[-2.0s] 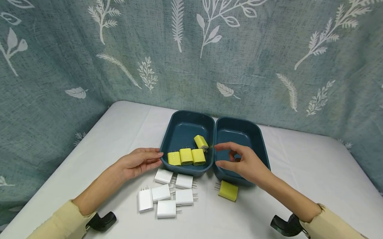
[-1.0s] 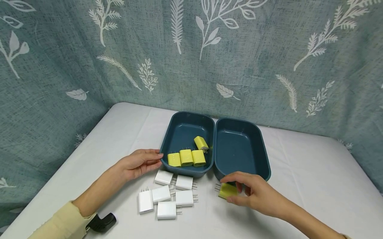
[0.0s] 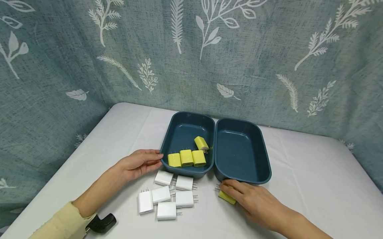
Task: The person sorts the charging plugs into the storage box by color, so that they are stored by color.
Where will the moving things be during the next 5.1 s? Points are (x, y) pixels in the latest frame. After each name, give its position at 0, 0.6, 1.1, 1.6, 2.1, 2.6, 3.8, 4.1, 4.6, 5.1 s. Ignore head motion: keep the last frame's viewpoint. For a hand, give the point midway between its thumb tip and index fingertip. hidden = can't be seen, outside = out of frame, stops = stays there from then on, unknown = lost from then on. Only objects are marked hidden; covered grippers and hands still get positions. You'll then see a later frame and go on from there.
yellow charging plug: (227, 197) (226, 200) (226, 201) (228, 203) (229, 200) (231, 177) (205, 140) (201, 138) (194, 136) (191, 142)
right hand: (230, 194) (227, 200) (230, 198) (233, 200) (235, 196) (239, 175) (211, 139) (208, 137) (200, 135) (199, 135)

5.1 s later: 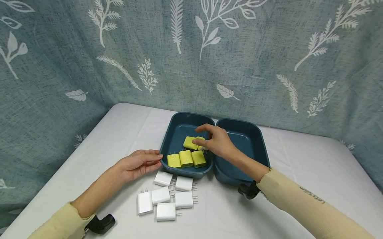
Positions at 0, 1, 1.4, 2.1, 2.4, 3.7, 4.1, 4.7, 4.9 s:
white charging plug: (184, 199) (184, 199) (184, 199) (184, 199) (184, 199) (184, 202) (186, 205) (190, 210) (191, 210)
right hand: (199, 136) (202, 136) (204, 137) (210, 151) (206, 166) (189, 194) (190, 200) (197, 204) (197, 206)

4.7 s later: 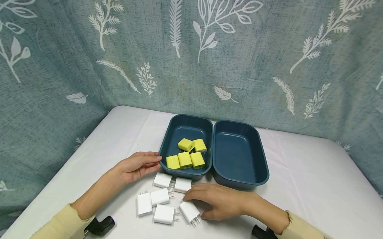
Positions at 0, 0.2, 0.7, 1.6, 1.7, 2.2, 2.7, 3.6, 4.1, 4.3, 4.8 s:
white charging plug: (189, 210) (190, 211) (191, 212) (201, 201) (203, 198) (226, 177) (242, 152) (238, 149) (236, 161) (233, 163) (233, 163)
right hand: (196, 205) (195, 206) (197, 209) (207, 199) (210, 196) (232, 176) (248, 154) (242, 146) (237, 155) (237, 154) (229, 160)

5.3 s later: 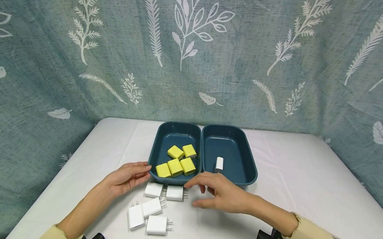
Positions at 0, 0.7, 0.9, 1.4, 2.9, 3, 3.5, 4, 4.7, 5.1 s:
white charging plug: (157, 225) (157, 225) (157, 225) (155, 229) (201, 200) (210, 192) (242, 158) (244, 159) (238, 174) (238, 174)
right hand: (193, 193) (170, 211) (168, 212) (164, 221) (207, 197) (216, 189) (248, 159) stops

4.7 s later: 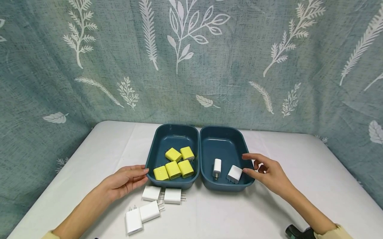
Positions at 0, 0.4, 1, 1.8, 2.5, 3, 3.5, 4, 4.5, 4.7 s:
white charging plug: (133, 221) (133, 221) (133, 221) (133, 221) (133, 221) (133, 221) (133, 221) (135, 228) stops
right hand: (245, 162) (245, 162) (227, 176) (184, 211) (161, 220) (153, 219) (150, 221) (145, 225) stops

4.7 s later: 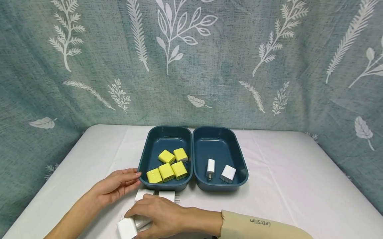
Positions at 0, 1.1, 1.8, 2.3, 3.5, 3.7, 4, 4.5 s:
white charging plug: (127, 228) (166, 199) (208, 161) (220, 159) (212, 177) stops
right hand: (137, 224) (174, 196) (215, 162) (226, 158) (225, 162) (225, 162) (220, 165) (196, 190)

